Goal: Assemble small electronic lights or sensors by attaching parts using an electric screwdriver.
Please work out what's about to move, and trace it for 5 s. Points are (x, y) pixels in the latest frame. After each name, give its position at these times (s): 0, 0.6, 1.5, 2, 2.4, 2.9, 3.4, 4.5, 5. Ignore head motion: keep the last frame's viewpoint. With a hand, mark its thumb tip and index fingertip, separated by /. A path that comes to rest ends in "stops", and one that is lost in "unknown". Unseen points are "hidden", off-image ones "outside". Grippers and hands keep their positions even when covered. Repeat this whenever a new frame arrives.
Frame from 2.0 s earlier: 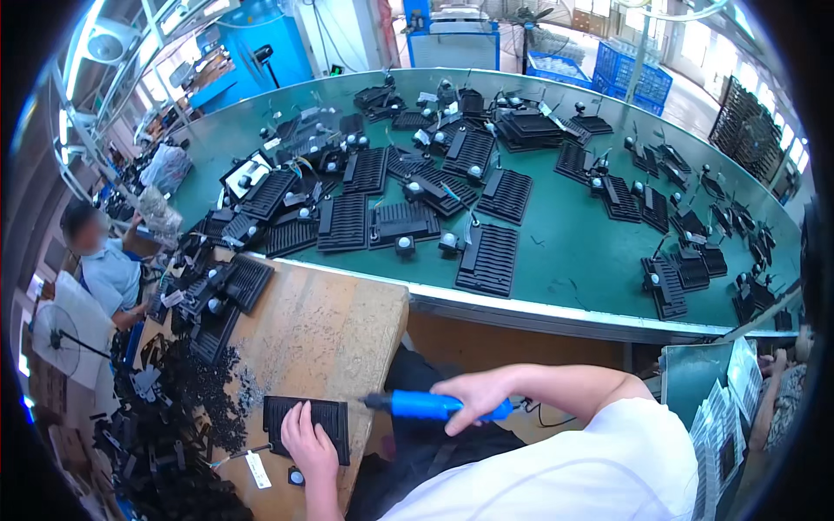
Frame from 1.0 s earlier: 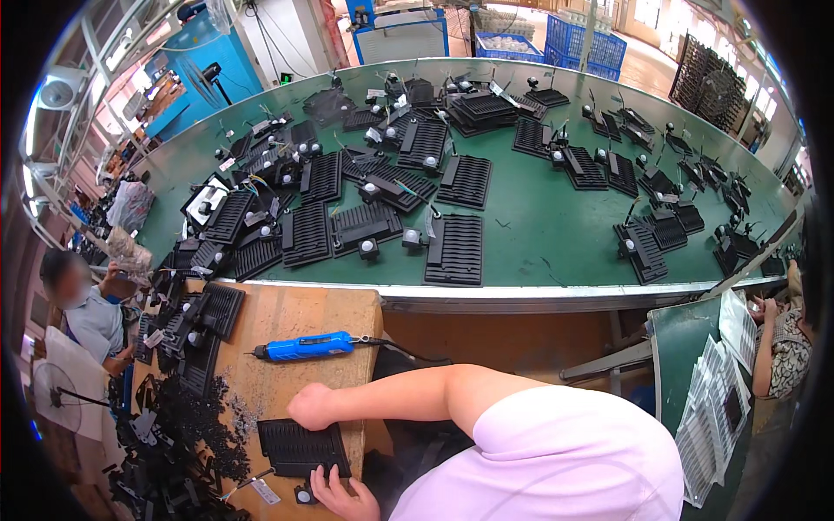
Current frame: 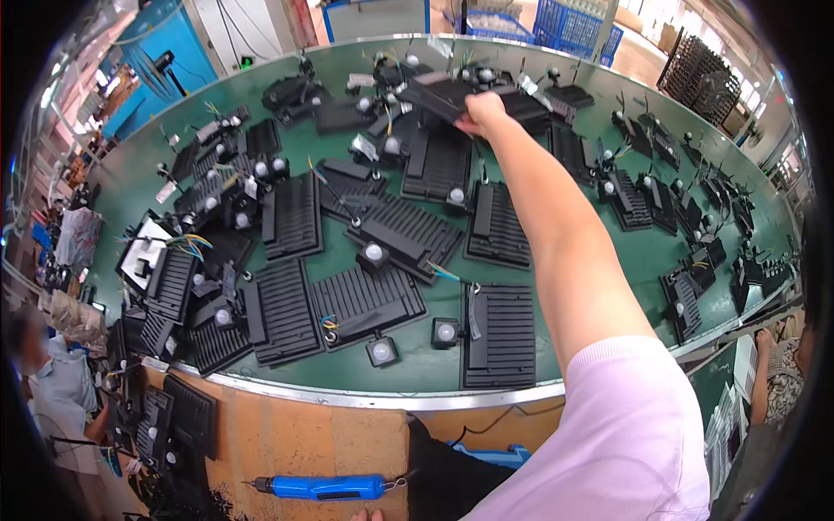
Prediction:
blue electric screwdriver: (323, 487) (323, 487) (323, 487) (323, 487) (296, 450) (304, 449) (305, 456) (292, 455) (293, 455)
black ribbed sensor floodlight: (439, 99) (417, 124) stops
black ribbed sensor floodlight: (498, 224) (482, 237) outside outside outside stops
left hand: outside/(379, 515) outside/(368, 517) (434, 520)/(371, 499) outside outside unknown
right hand: (454, 109)/(458, 113) (478, 193)/(490, 197) (594, 353)/(497, 364) outside/(336, 502) (349, 449)/(328, 428) (355, 449)/(335, 430) (356, 459)/(336, 439) (342, 459)/(325, 430) (340, 462)/(326, 435)

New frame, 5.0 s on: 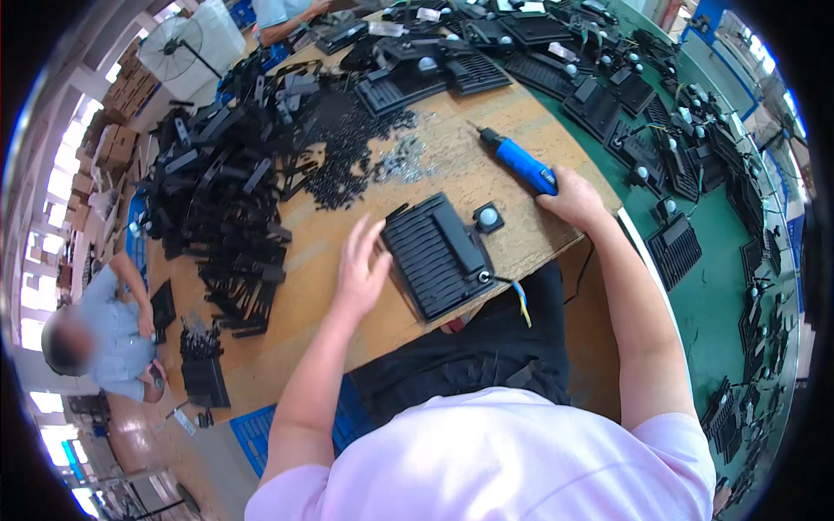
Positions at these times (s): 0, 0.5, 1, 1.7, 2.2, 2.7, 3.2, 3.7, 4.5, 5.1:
blue electric screwdriver: (523, 163) (497, 166) (514, 192) (516, 200) (518, 200) (560, 213) (595, 284) (542, 343) (550, 351) (549, 364)
black ribbed sensor floodlight: (437, 255) (435, 255) (438, 250) (437, 252) (437, 252) (437, 252) (437, 252) (437, 252) (437, 252) (447, 234)
black U-shaped metal bracket: (397, 271) (382, 246) hidden hidden hidden hidden hidden hidden (400, 248) (399, 248)
left hand: (384, 261)/(386, 232) (429, 294)/(424, 248) (436, 288)/(426, 243) (331, 178)/(326, 181) (317, 170)/(308, 173) (311, 216)/(314, 219) (335, 244)/(338, 232) (430, 237)/(443, 231) (446, 286)/(445, 263) (469, 289)/(470, 281)
right hand: (543, 200)/(551, 182) (516, 197)/(521, 187) (512, 218)/(512, 212) (517, 207)/(510, 209) (518, 208)/(510, 208) (560, 238)/(553, 215) (600, 323)/(583, 284) (569, 379)/(532, 338) (577, 384)/(539, 350) (559, 388)/(542, 361)

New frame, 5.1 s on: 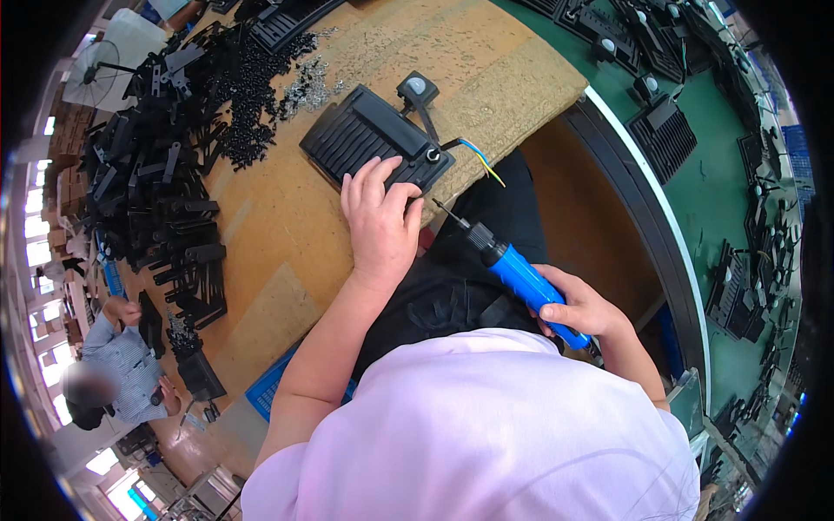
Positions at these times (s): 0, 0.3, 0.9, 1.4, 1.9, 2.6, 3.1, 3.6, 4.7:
blue electric screwdriver: (528, 283) (518, 277) (512, 279) (506, 277) (506, 277) (502, 276) (503, 280) stops
black U-shaped metal bracket: (326, 176) (324, 175) (330, 185) (338, 206) (338, 206) (313, 192) (317, 198) stops
left hand: (416, 204)/(413, 195) (412, 202)/(409, 196) (390, 194)/(386, 184) (317, 118)/(313, 113) (308, 115)/(301, 114) (385, 191)/(386, 189) (393, 198)/(395, 196) (393, 197)/(396, 197) (394, 210)/(398, 200)
right hand: (541, 315)/(522, 276) (531, 305)/(510, 272) (529, 308)/(508, 273) (523, 309)/(504, 273) stops

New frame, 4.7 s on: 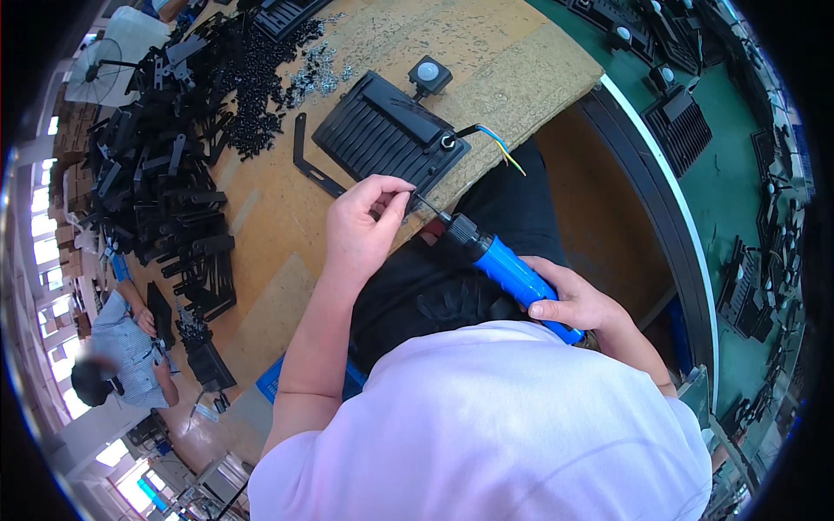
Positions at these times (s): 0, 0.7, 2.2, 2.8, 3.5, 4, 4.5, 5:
blue electric screwdriver: (516, 277) (520, 269) (521, 267) (519, 269) (540, 262) (592, 266) (605, 226) (579, 216)
black ribbed sensor floodlight: (391, 138) (395, 137) (390, 143) (385, 141) (400, 149) (389, 140) (343, 174) (357, 163)
black U-shaped metal bracket: (328, 186) (340, 171) (334, 174) (332, 174) (346, 179) (346, 172) (320, 133) (380, 117)
left hand: (407, 199)/(411, 190) (427, 190)/(431, 180) (411, 97)/(392, 82) (412, 98)/(395, 89) (418, 129)/(415, 99) (465, 149)/(447, 122) (311, 222)/(296, 195) (261, 161)/(258, 138)
right hand: (530, 316)/(512, 265) (537, 303)/(514, 266) (536, 294)/(512, 269) (534, 289)/(508, 277) (538, 317)/(537, 251) (598, 317)/(581, 269) (606, 270)/(598, 229) (586, 268)/(572, 217)

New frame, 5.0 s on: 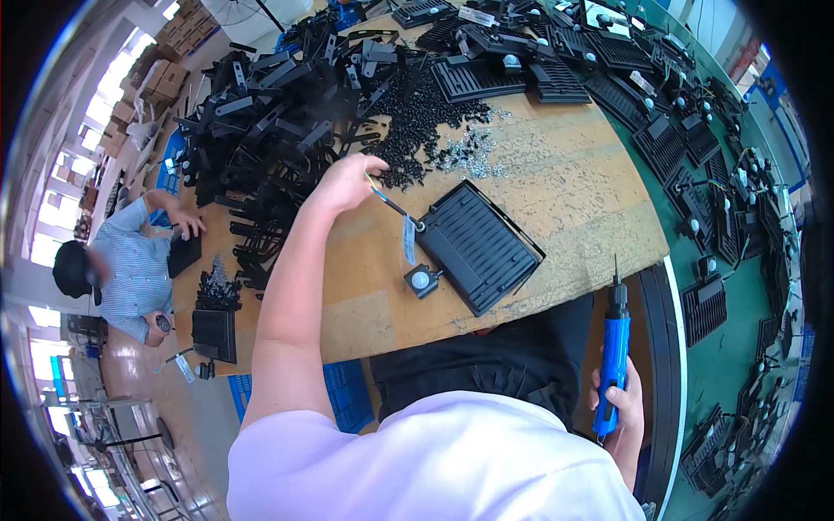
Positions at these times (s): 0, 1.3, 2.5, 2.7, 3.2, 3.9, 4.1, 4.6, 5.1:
blue electric screwdriver: (614, 354) (563, 375) (561, 378) (561, 372) (561, 368) (554, 372) stops
left hand: (383, 191)/(389, 169) (494, 255)/(506, 253) (494, 293)/(505, 279) (497, 292)/(509, 280) (492, 278)/(505, 266) (485, 169)/(481, 166) (481, 159)/(473, 155) (493, 285)/(498, 279) (493, 287)/(497, 281)
right hand: (609, 391)/(605, 354) (560, 420)/(558, 360) (560, 412)/(553, 368) (560, 405)/(552, 363) (562, 400)/(550, 359) (556, 406)/(544, 364) stops

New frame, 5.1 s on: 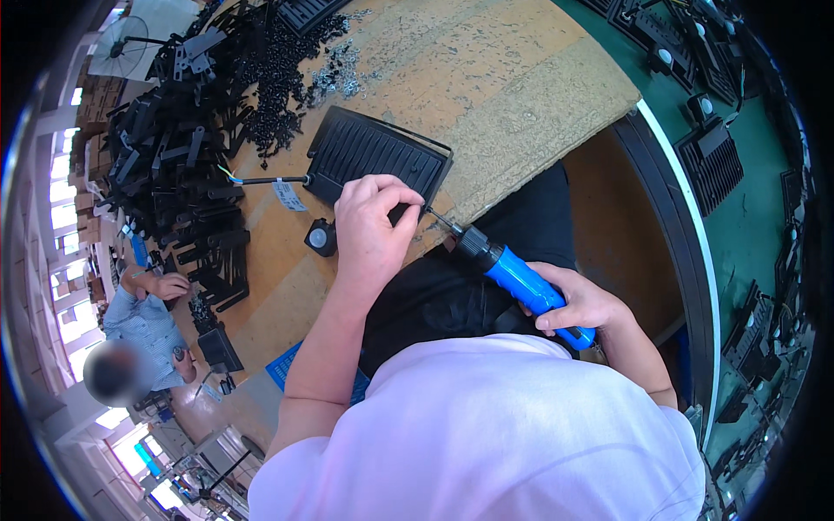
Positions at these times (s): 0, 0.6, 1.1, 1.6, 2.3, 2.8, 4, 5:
blue electric screwdriver: (526, 284) (526, 278) (522, 281) (523, 284) (521, 280) (520, 278) (492, 66) hidden
black ribbed sensor floodlight: (377, 165) (377, 175) (379, 174) (380, 173) (379, 173) (376, 171) (368, 147) hidden
black U-shaped metal bracket: (405, 130) (410, 133) (411, 136) (412, 138) (411, 137) (407, 132) (406, 103) hidden
left hand: (412, 210)/(413, 202) (387, 157)/(401, 124) unknown
right hand: (536, 331)/(514, 273) (539, 326)/(513, 269) (535, 327)/(510, 271) (534, 329)/(510, 277) (531, 318)/(511, 290) (545, 295)/(504, 290) (498, 105)/(514, 71) (507, 109)/(505, 105)

